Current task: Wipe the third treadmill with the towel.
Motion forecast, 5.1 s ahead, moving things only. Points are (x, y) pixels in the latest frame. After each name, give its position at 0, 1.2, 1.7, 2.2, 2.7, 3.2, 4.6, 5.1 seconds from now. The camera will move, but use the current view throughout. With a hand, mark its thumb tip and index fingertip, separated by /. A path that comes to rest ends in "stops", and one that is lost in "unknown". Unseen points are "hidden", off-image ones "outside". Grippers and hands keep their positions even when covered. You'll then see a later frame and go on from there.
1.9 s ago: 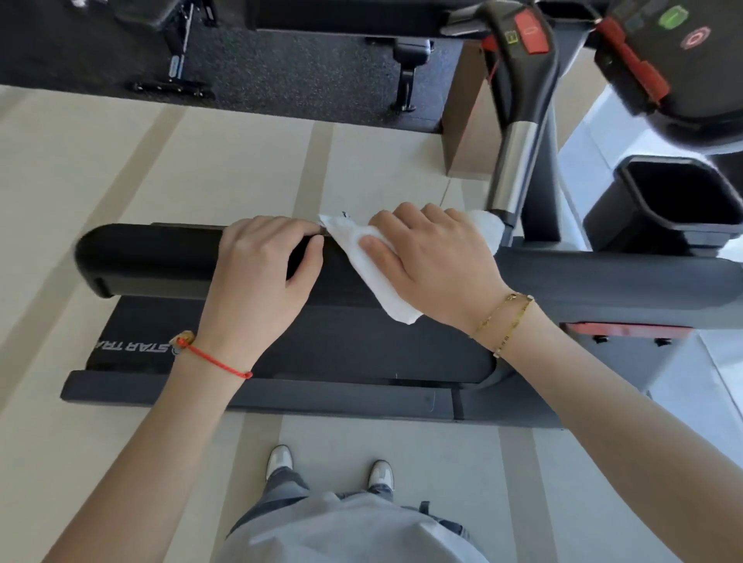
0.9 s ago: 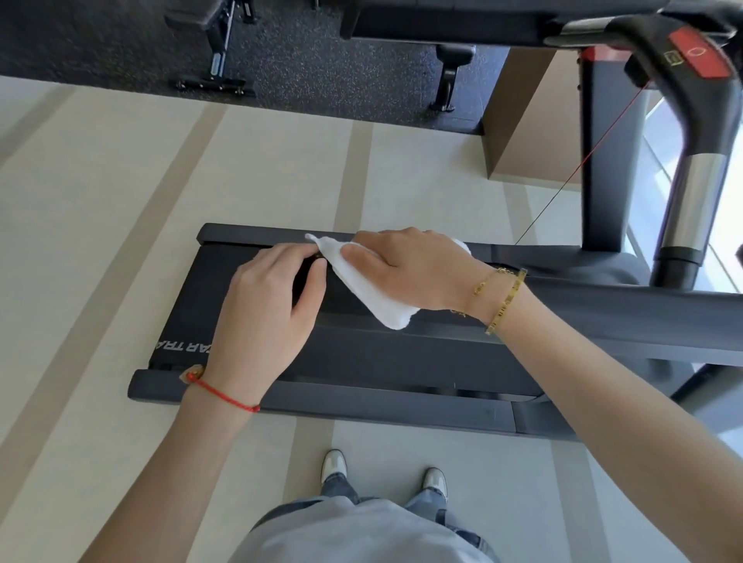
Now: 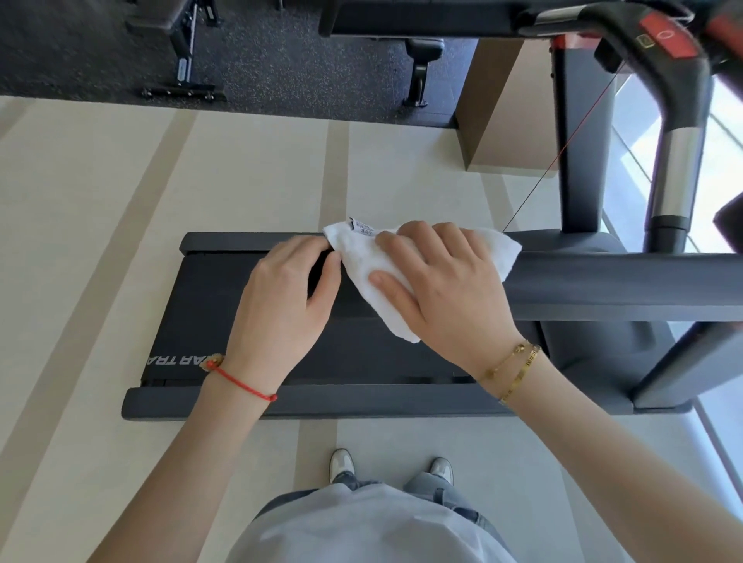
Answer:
white towel: (401, 269) (571, 274) (723, 276) outside outside (724, 282) (411, 270) (384, 269)
left hand: (328, 253)/(333, 257) (518, 260)/(516, 267) (684, 266)/(670, 272) outside/(732, 262) outside/(731, 265) (668, 267)/(646, 266) (341, 258)/(341, 242) (322, 253)/(325, 245)
right hand: (381, 263)/(394, 244) (565, 274)/(573, 246) (721, 278)/(720, 250) outside outside (735, 280)/(697, 254) (379, 234)/(399, 259) (363, 249)/(364, 239)

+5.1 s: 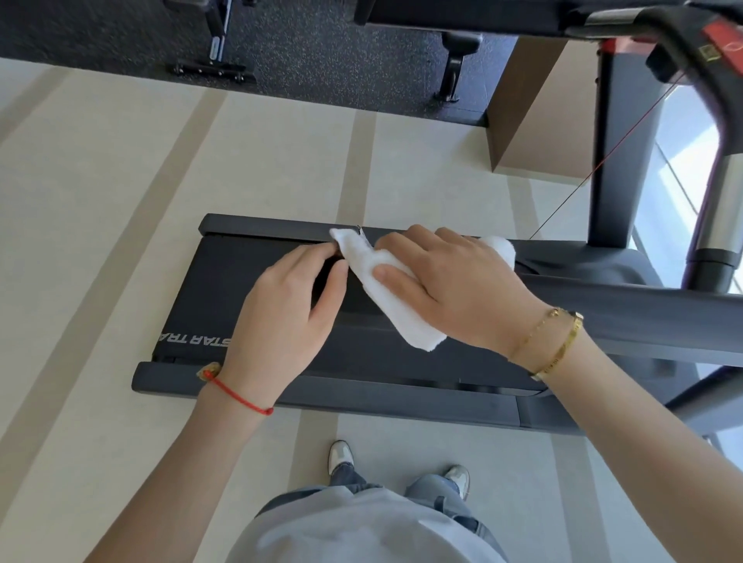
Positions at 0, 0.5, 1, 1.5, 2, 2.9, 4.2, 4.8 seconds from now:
white towel: (401, 284) (419, 286) (478, 288) (663, 315) outside outside outside outside
left hand: (337, 263)/(341, 253) (328, 264)/(341, 250) (412, 264)/(411, 286) (616, 299)/(610, 304) outside outside outside outside
right hand: (381, 264)/(383, 249) (409, 273)/(427, 258) (459, 301)/(474, 264) (654, 321)/(661, 287) outside outside outside outside

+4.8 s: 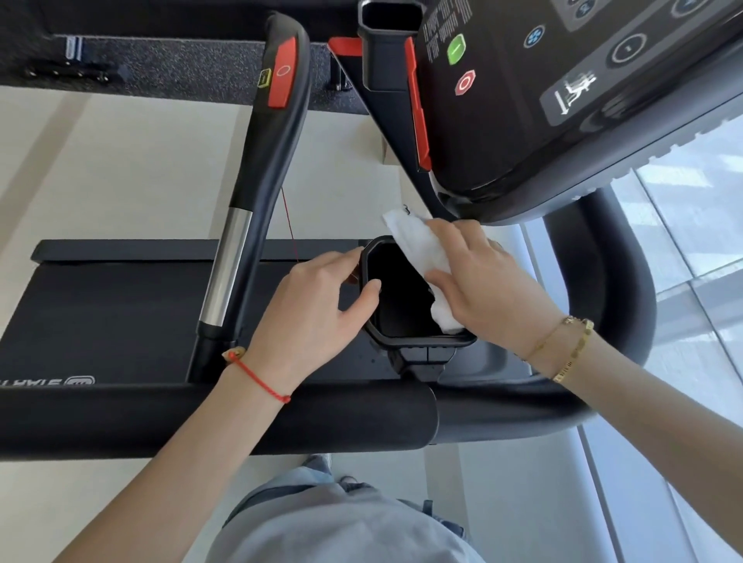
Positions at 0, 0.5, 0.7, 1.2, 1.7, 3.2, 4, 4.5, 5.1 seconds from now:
white towel: (427, 261) (390, 262) (418, 261) (448, 260) (457, 270) (405, 259) (436, 259) (407, 307) (408, 332)
left hand: (378, 279)/(376, 246) (376, 277)/(367, 253) (379, 279)/(376, 245) (378, 279)/(378, 254) (378, 278)/(373, 242) (375, 277)/(369, 244) (379, 280)/(378, 251) (359, 264)/(365, 242) (367, 266)/(368, 237)
right hand: (430, 270)/(430, 220) (379, 253)/(381, 223) (419, 259)/(424, 222) (437, 254)/(456, 230) (446, 276)/(468, 260) (409, 260)/(404, 222) (435, 260)/(441, 217) (432, 310)/(396, 282) (391, 320)/(418, 333)

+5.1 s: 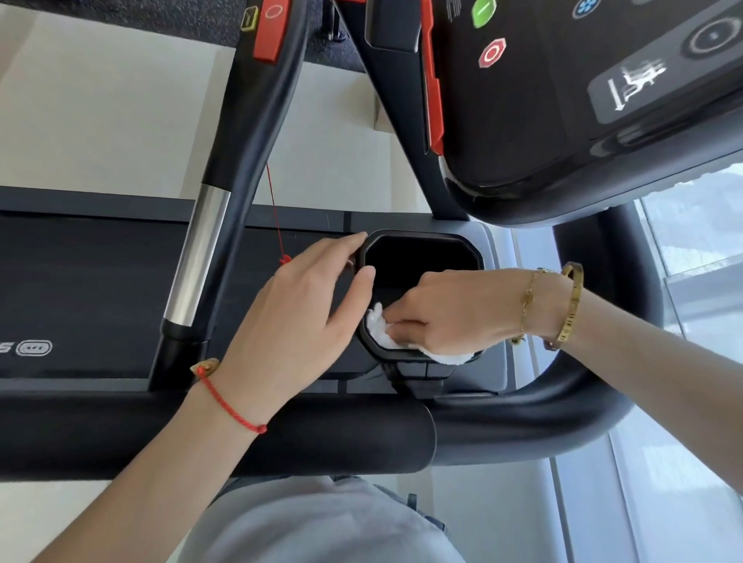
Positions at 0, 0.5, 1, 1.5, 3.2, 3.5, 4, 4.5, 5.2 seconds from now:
white towel: (406, 339) (421, 345) (455, 298) (429, 311) (419, 259) (389, 256) (410, 257) (412, 282) (426, 297)
left hand: (369, 267)/(369, 230) (370, 274)/(364, 224) (371, 274)/(364, 221) (370, 278)/(364, 225) (373, 276)/(369, 221) (373, 276)/(372, 259) (376, 279)/(379, 231) (372, 278)/(371, 224) (371, 280)/(373, 224)
right hand: (388, 324)/(417, 340) (434, 336)/(426, 347) (441, 326)/(427, 331) (432, 322)/(418, 317) (431, 280)/(413, 215) (397, 262)/(373, 204) (446, 284)/(394, 256) (426, 320)/(385, 301) (421, 312)/(402, 322)

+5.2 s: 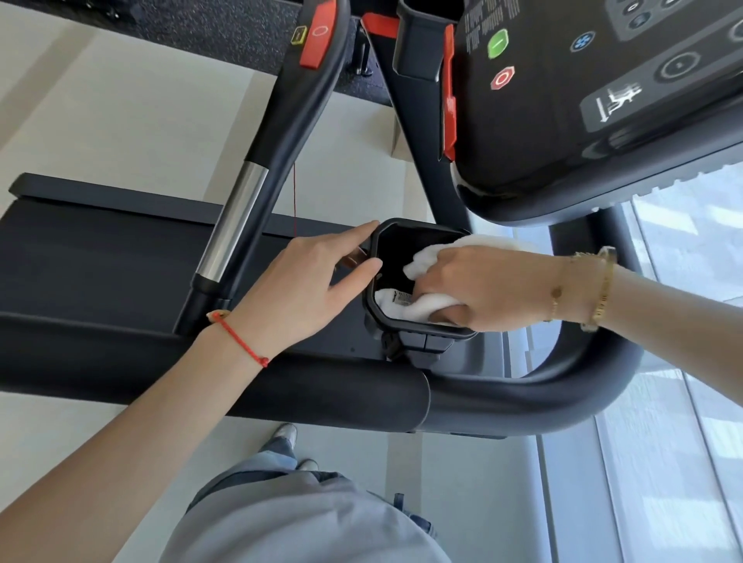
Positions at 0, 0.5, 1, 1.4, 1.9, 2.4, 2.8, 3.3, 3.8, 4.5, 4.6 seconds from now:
white towel: (427, 284) (396, 316) (392, 313) (383, 284) (399, 324) (437, 266) (410, 282) (416, 291) (420, 294) (416, 291) (401, 320)
left hand: (380, 259)/(385, 213) (373, 254)/(385, 213) (363, 251)/(381, 210) (359, 249)/(376, 218) (372, 265)/(385, 222) (368, 264)/(377, 218) (368, 263)/(376, 215) (366, 264)/(373, 214) (366, 267)/(375, 217) (365, 270)/(378, 222) (360, 275)/(378, 222)
right hand: (422, 295)/(404, 307) (366, 317)/(386, 299) (355, 296)/(397, 307) (363, 257)/(384, 278) (381, 325)/(397, 311) (436, 305)/(413, 284) (397, 297)/(388, 307) (416, 302)/(414, 311) (413, 303)/(420, 311) (420, 291)/(414, 296) (413, 318)/(397, 307)

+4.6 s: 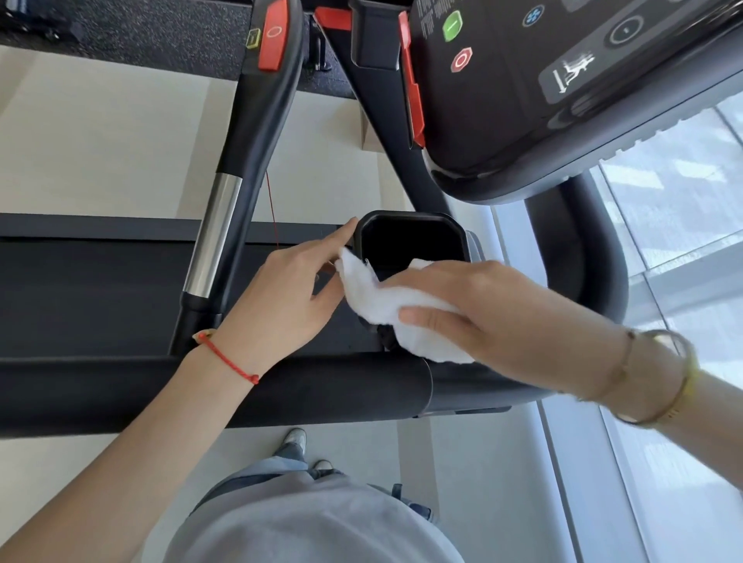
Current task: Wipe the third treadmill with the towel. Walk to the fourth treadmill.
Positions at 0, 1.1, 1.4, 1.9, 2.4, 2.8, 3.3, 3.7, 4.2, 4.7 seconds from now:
white towel: (395, 308) (393, 350) (344, 454) outside outside outside outside outside outside outside
left hand: (348, 270)/(359, 216) (321, 346)/(331, 308) (214, 460)/(233, 426) outside outside outside outside outside unknown
right hand: (406, 304)/(389, 296) (403, 368)/(405, 332) (349, 477)/(347, 431) outside outside outside outside outside outside outside

